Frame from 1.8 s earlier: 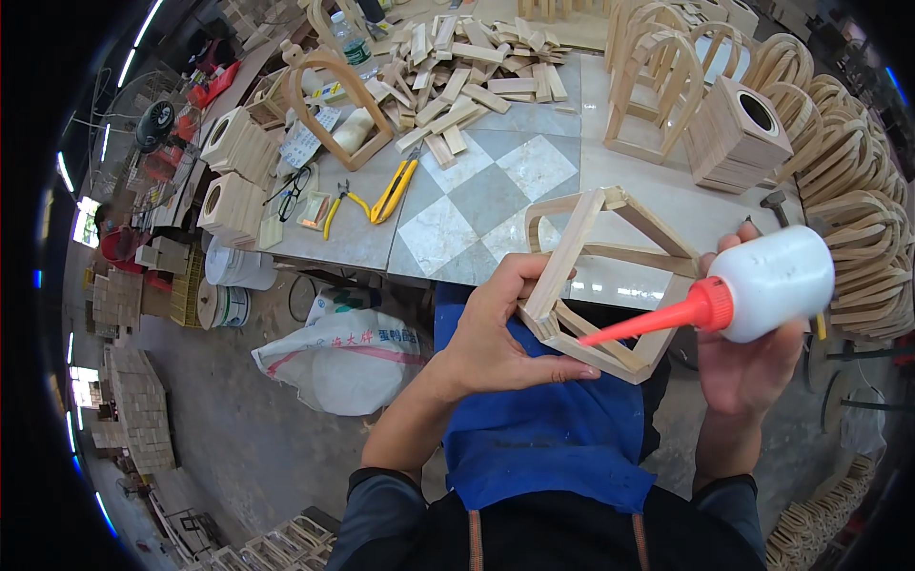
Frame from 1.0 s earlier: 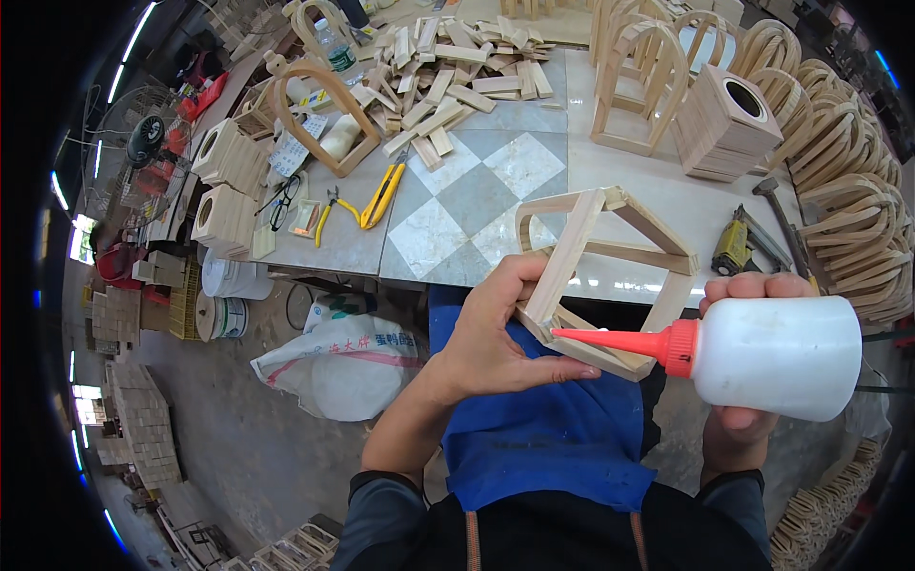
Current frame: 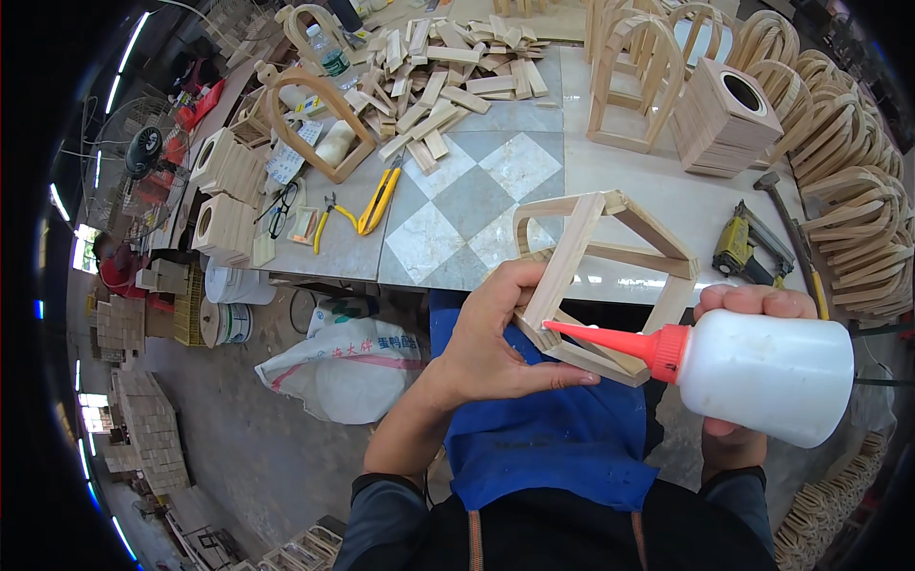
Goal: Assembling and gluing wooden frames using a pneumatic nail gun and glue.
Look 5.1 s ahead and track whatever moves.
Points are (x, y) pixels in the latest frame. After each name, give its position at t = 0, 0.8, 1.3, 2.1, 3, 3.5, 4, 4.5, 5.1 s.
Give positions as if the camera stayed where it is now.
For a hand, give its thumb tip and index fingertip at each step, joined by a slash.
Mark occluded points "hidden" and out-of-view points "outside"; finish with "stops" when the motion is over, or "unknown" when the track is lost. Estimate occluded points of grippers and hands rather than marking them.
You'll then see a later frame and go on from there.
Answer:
arched wooden lantern frame: (604, 286) (603, 288) (595, 293) (585, 296) (559, 291) (552, 286) (553, 281) (554, 276) (557, 273)
white glue bottle with red nozzle: (743, 371) (768, 320) (781, 282) (791, 288) (805, 318) (803, 334) (796, 354) (780, 386) (763, 411)
right hand: (693, 470)/(766, 302) (692, 371)/(777, 254) (731, 321)/(778, 204) (745, 322)/(789, 221) (768, 345)/(807, 258) (767, 370)/(807, 275) (739, 402)/(801, 296) (714, 436)/(793, 333) (697, 469)/(785, 366)

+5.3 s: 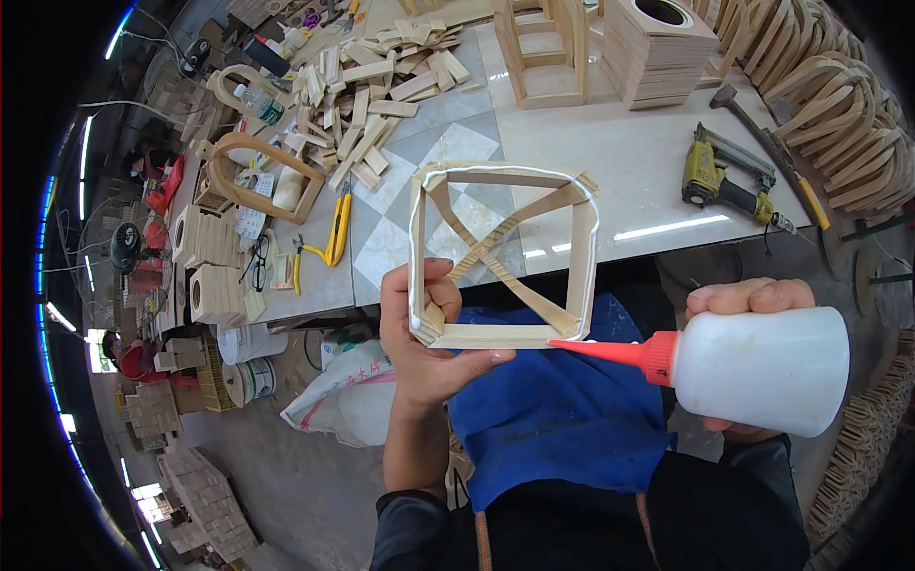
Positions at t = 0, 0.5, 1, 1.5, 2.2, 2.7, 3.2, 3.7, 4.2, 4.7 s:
arched wooden lantern frame: (500, 256) (525, 251) (551, 249) (542, 256) (369, 255) (415, 229) (428, 196) (417, 200) (431, 185) (424, 195)
white glue bottle with red nozzle: (741, 367) (735, 366) (732, 376) (761, 279) (570, 150) stops
left hand: (514, 351)/(438, 259) (536, 346)/(465, 258) (566, 347)/(497, 257) (555, 354)/(488, 271) (369, 333)/(342, 287) (401, 301)/(384, 247) (395, 242)/(385, 201) (373, 233)/(365, 211) (427, 226)/(388, 221) (432, 250)/(395, 240)
right hand: (687, 447)/(761, 304) (678, 447)/(738, 299) (690, 376)/(710, 282) (788, 306)/(744, 209) (591, 143)/(556, 155) (590, 221)/(591, 251) (599, 218)/(606, 242) (589, 221)/(598, 241) (589, 235)/(600, 248) (596, 226)/(605, 241)

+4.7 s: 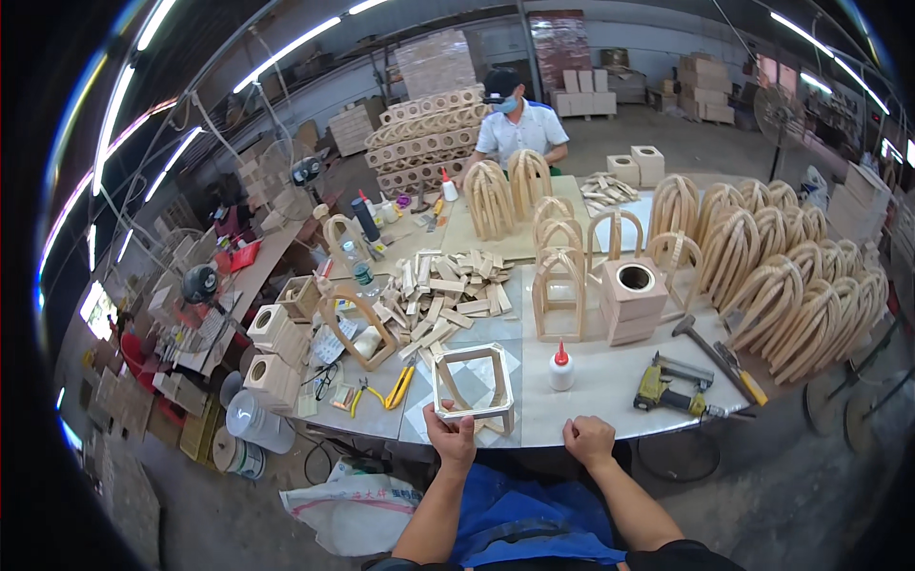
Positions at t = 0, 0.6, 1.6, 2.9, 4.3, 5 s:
arched wooden lantern frame: (473, 385) (467, 388) (476, 386) (494, 387) (489, 393) (491, 401)
left hand: (471, 416)/(449, 405) (453, 420)/(440, 402) (462, 407)/(448, 395) (488, 408)/(474, 403) (487, 430)/(466, 416) (498, 435)/(473, 421)
right hand: (574, 423)/(579, 433) (579, 423)/(583, 432) (567, 428)/(572, 434) (589, 453)/(581, 448) (603, 424)/(597, 423) (647, 303)/(641, 289)

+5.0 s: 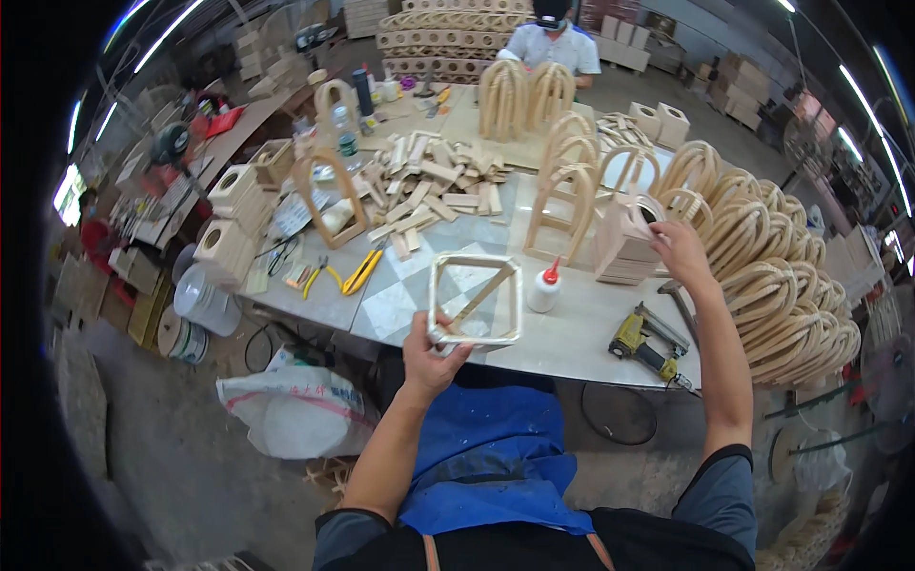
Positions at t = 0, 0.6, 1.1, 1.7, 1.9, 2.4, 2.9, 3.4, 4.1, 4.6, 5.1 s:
arched wooden lantern frame: (475, 301) (486, 308) (477, 308) (477, 304) (480, 299) (471, 296) (474, 304) (467, 305) (461, 314) (469, 321) (478, 321)
square plywood plate with round hole: (648, 218) (493, 309) (476, 299) (479, 295) (483, 290) (472, 289) (476, 296) (470, 297) (461, 310) (468, 319) (480, 320)
left hand: (475, 343)/(449, 321) (489, 360)/(462, 323) (486, 357)/(454, 317) (477, 355)/(437, 301) (465, 347)/(418, 289) (453, 351)/(401, 292) (455, 358)/(406, 300) (439, 354)/(397, 290) (418, 362)/(402, 282) (423, 369)/(411, 285) (434, 377)/(423, 298)
right hand: (656, 248)/(653, 231) (510, 365)/(499, 336) (508, 363)/(500, 310) (487, 355)/(529, 308) (488, 350)/(530, 303) (490, 351)/(523, 308) (494, 357)/(523, 323) (502, 363)/(525, 329) (511, 331)/(512, 286) (516, 344)/(519, 300) (528, 348)/(533, 303)

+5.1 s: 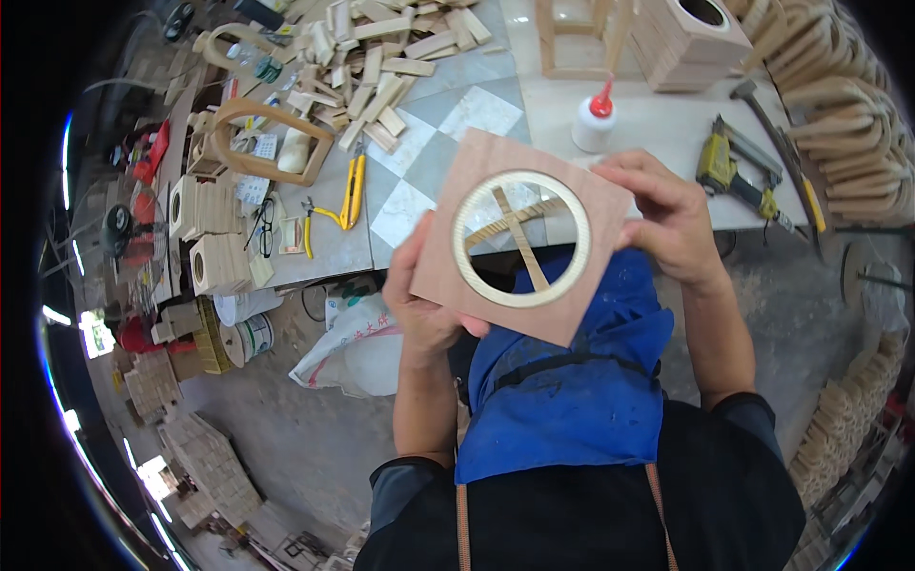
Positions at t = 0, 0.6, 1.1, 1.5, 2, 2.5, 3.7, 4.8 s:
arched wooden lantern frame: (518, 231) (523, 248) (508, 237) (508, 230) (513, 206) (471, 212) (497, 222) (503, 217)
square plywood plate with round hole: (520, 238) (546, 309) (560, 301) (567, 277) (520, 209) (466, 214) (487, 227) (555, 212)
left hand: (487, 336)/(427, 221) (513, 382)/(473, 293) (520, 376)/(490, 285) (525, 355)/(490, 253) (445, 281)/(397, 193) (472, 314)/(387, 225) (460, 325)/(390, 209) (553, 299)/(481, 192)
right hand: (604, 250)/(593, 179) (621, 308)/(613, 248) (630, 305)/(623, 244) (633, 288)/(630, 219) (581, 248)/(590, 164) (572, 273)/(575, 177) (567, 219)/(539, 149) (751, 199)/(750, 161)

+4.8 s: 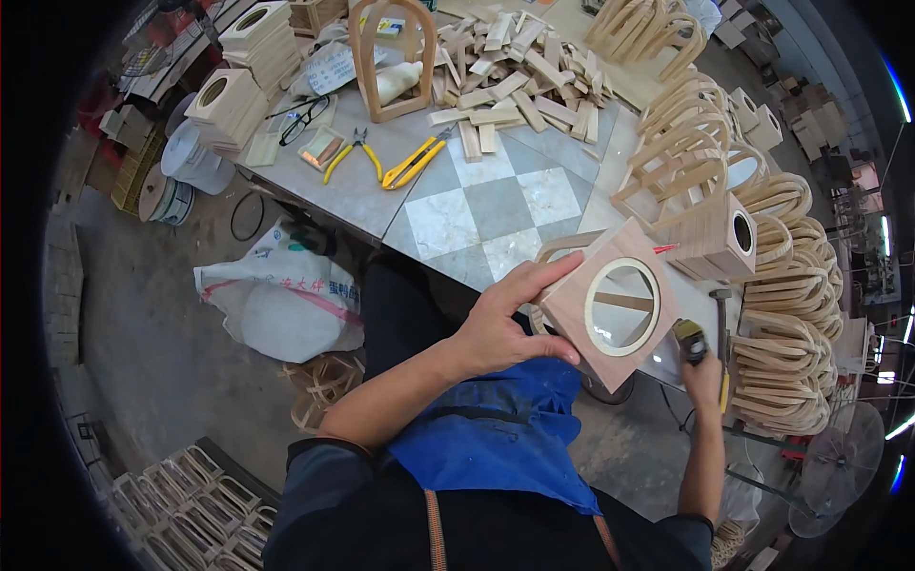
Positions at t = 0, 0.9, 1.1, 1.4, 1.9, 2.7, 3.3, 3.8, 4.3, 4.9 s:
arched wooden lantern frame: (579, 285) (592, 300) (591, 301) (589, 299) (585, 298) (599, 305) (601, 309) (602, 311) (580, 301) (553, 288)
square plywood plate with round hole: (619, 305) (646, 336) (646, 336) (645, 334) (646, 336) (614, 326) (609, 326) (605, 326) (581, 308) (551, 288)
yellow-green pneumatic nail gun: (692, 343) (713, 404) (712, 405) (710, 405) (703, 401) (752, 380) (741, 370) (738, 370) (737, 375) (735, 381)
left hand: (573, 363)/(577, 259) (600, 400)/(625, 305) (598, 399)/(625, 306) (598, 400)/(623, 306) (599, 400)/(625, 308) (565, 392)/(571, 285) unknown
right hand: (685, 365)/(698, 339) (710, 442)/(697, 430) (709, 445)/(694, 434) (708, 442)/(691, 433) (696, 440)/(685, 424) (723, 421)/(733, 384) (714, 406)/(722, 370) (713, 405)/(719, 374) unknown

